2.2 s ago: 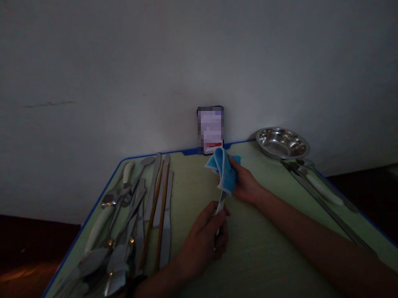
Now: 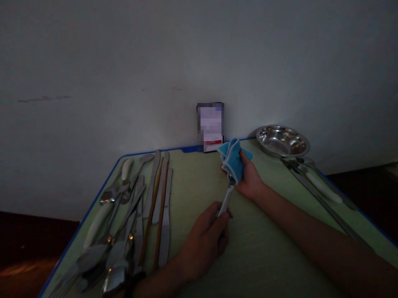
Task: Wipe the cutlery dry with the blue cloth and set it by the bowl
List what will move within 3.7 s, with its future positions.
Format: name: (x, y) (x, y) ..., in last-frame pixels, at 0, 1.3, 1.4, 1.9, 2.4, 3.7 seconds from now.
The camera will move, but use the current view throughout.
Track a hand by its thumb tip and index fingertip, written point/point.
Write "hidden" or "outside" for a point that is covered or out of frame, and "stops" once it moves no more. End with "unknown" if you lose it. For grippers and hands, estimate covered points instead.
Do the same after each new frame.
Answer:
blue cloth with white trim: (233, 159) (231, 161) (228, 161) (214, 175) (237, 158) (224, 167)
steel table knife: (228, 195) (226, 197) (224, 196) (217, 204) (229, 197) (227, 203)
left hand: (229, 213)/(231, 220) (231, 214)/(230, 232) (226, 213)/(224, 236) (223, 205)/(222, 228) (231, 213)/(229, 237) (239, 227)/(240, 211)
right hand: (239, 152)/(228, 154) (235, 152)/(229, 160) (233, 152)/(226, 158) (223, 161)/(212, 168) (245, 150)/(234, 159) (228, 155)/(223, 163)

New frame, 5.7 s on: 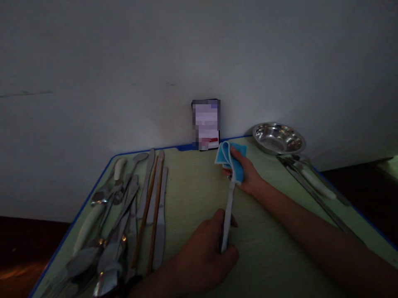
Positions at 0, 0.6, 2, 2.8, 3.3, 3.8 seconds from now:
blue cloth with white trim: (231, 160) (232, 160) (226, 159) (255, 169) (230, 191) (223, 195)
steel table knife: (231, 195) (230, 196) (220, 196) (225, 190) (226, 201) (226, 214)
left hand: (229, 250)/(236, 230) (226, 249)/(235, 227) (227, 214)/(229, 221) (224, 219)/(230, 216) (229, 215)/(227, 239) (231, 227)/(227, 256)
right hand: (229, 149)/(228, 155) (226, 153)/(223, 151) (233, 147)/(232, 142) (269, 169)/(265, 163) (254, 187)/(241, 175) (254, 175)/(249, 171)

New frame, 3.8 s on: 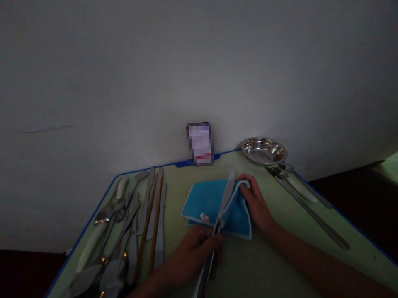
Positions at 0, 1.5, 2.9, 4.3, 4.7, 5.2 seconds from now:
blue cloth with white trim: (215, 205) (208, 209) (206, 209) (214, 198) (210, 199) (215, 199)
left hand: (223, 234)/(220, 263) (223, 227)/(222, 257) (224, 231)/(221, 258) (223, 227)/(220, 253) (222, 225)/(221, 249) (224, 228)/(225, 250)
right hand: (240, 185)/(237, 182) (228, 196)/(221, 191) (228, 191)/(226, 196) (237, 179)/(234, 182) (229, 194)/(227, 191) (239, 177)/(232, 182)

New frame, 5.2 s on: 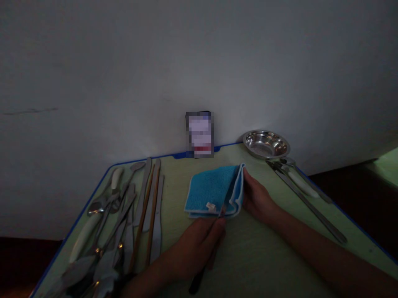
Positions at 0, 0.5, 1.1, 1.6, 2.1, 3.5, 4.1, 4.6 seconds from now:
blue cloth with white trim: (215, 192) (206, 204) (221, 179) (220, 179) (221, 179) (217, 187) (210, 188) (217, 172)
steel table knife: (221, 215) (216, 212) (226, 202) (223, 192) (229, 200) (229, 203) (222, 196) (218, 195)
left hand: (224, 221)/(224, 243) (218, 215)/(220, 238) (225, 222)/(227, 232) (214, 215)/(216, 203) (220, 225)/(227, 203) (225, 238)/(227, 236) (221, 213)/(217, 226) (218, 209)/(217, 222)
right hand: (241, 170)/(234, 176) (227, 194)/(224, 197) (244, 168)/(246, 173) (244, 168)/(244, 173) (248, 165)/(242, 167) (238, 172)/(232, 177) (230, 177)/(226, 182) (239, 161)/(234, 161)

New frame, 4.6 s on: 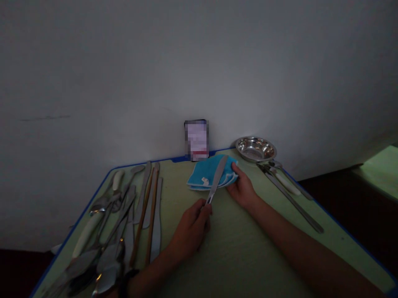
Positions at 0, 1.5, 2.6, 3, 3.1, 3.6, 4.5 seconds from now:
blue cloth with white trim: (212, 173) (219, 172) (221, 176) (216, 180) (204, 195) (223, 176) hidden
steel table knife: (212, 192) (217, 200) (217, 201) (215, 201) (211, 201) (218, 199) (222, 190)
left hand: (212, 204)/(211, 216) (218, 214)/(219, 219) (216, 212)/(218, 223) (213, 212)/(217, 223) (209, 212)/(217, 215) (216, 215)/(218, 225) (214, 214)/(213, 225)
right hand: (231, 163)/(227, 163) (228, 166)/(225, 167) (229, 168)/(223, 168) (225, 171)/(220, 176) (217, 178)/(212, 183) (230, 166)/(227, 170) unknown

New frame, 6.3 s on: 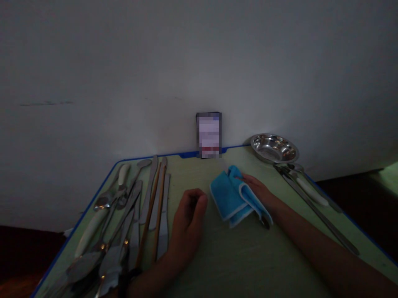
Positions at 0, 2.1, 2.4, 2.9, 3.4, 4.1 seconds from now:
blue cloth with white trim: (236, 198) (230, 182) (232, 181) (231, 185) (228, 186) (244, 172)
steel table knife: (244, 194) (241, 173) (243, 175) (241, 176) (240, 176) (239, 199)
left hand: (203, 199)/(205, 201) (213, 207)/(215, 222) (228, 218)/(230, 232) (228, 220)/(228, 220) (228, 218)/(230, 221) (226, 224)/(225, 231)
right hand: (237, 179)/(230, 180) (240, 175)/(236, 177) (241, 172)/(237, 174) (240, 176)/(236, 179) (240, 176)/(236, 181) (249, 166)/(247, 169)

